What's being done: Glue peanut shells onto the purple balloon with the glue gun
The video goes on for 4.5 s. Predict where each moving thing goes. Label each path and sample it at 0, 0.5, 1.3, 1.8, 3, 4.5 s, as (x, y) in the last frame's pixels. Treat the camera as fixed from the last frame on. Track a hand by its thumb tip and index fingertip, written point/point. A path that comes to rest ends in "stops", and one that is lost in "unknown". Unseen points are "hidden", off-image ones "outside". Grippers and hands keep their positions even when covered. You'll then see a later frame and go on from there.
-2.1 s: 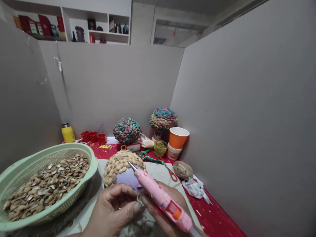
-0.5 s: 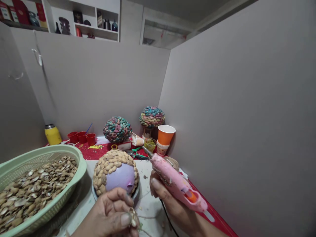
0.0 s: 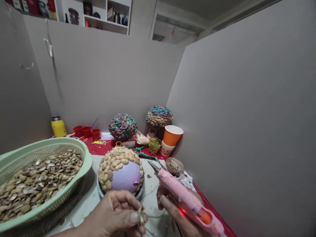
pink hot glue gun: (185, 200) (171, 217) (160, 217) (159, 217) (158, 214) (159, 213)
peanut shell: (142, 216) (134, 192) (131, 189) (130, 188) (132, 190) (130, 185)
left hand: (141, 216)/(140, 210) (134, 194)/(132, 189) (132, 192)/(130, 185) (133, 191)/(128, 183) (131, 190)/(125, 176) (128, 186)/(123, 170)
right hand: (161, 194)/(157, 192) outside/(163, 221) (174, 228)/(160, 227) (173, 225)/(161, 226) outside/(158, 224) (147, 230)/(156, 221)

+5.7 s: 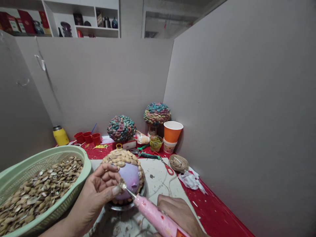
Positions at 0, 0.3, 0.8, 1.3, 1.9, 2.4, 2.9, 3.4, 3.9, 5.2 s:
pink hot glue gun: (156, 217) (155, 217) (155, 219) (155, 217) (171, 186) (166, 193) (154, 199) stops
peanut shell: (122, 186) (122, 186) (124, 187) (122, 186) (95, 177) (101, 186) (109, 182) (110, 181) hidden hidden
left hand: (120, 185)/(116, 172) (120, 187)/(116, 172) (123, 189)/(116, 174) (120, 188)/(114, 173) (91, 181)/(83, 164) (99, 187)/(98, 185) (107, 184)/(109, 186) (110, 182)/(111, 186) (110, 183)/(113, 185) (109, 187)/(116, 182)
right hand: outside/(159, 228) outside/(160, 230) (158, 236)/(157, 228) (153, 226)/(166, 231) (162, 188)/(169, 194) (173, 197)/(171, 189) (126, 158)/(124, 151) (124, 157)/(120, 154) stops

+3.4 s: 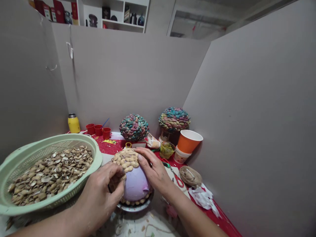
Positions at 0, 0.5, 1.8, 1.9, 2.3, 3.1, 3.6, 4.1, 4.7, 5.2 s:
left hand: (123, 179)/(124, 183) (123, 179)/(127, 183) (120, 183)/(130, 181) (120, 182)/(130, 179) (120, 182)/(129, 177) (120, 168)/(125, 155) (121, 169)/(125, 156) stops
right hand: (139, 156)/(134, 153) (139, 157)/(134, 153) (140, 158)/(135, 153) (140, 158)/(135, 153) (140, 158)/(135, 152) (135, 180)/(127, 176) (132, 181)/(126, 179) (132, 181)/(127, 181) (137, 180)/(132, 178) (134, 183)/(130, 184)

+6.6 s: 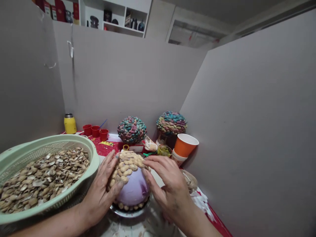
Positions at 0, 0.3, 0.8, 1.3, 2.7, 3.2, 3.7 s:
pink hot glue gun: hidden hidden hidden (178, 216) (194, 203) (209, 212) (232, 219)
left hand: (119, 178)/(118, 156) (120, 177)/(120, 157) outside unknown
right hand: (145, 170)/(143, 165) (145, 169)/(142, 164) (151, 168)/(147, 163) (155, 165)/(151, 160) (202, 209)/(195, 198) (203, 228)/(191, 214) (235, 235)/(211, 221)

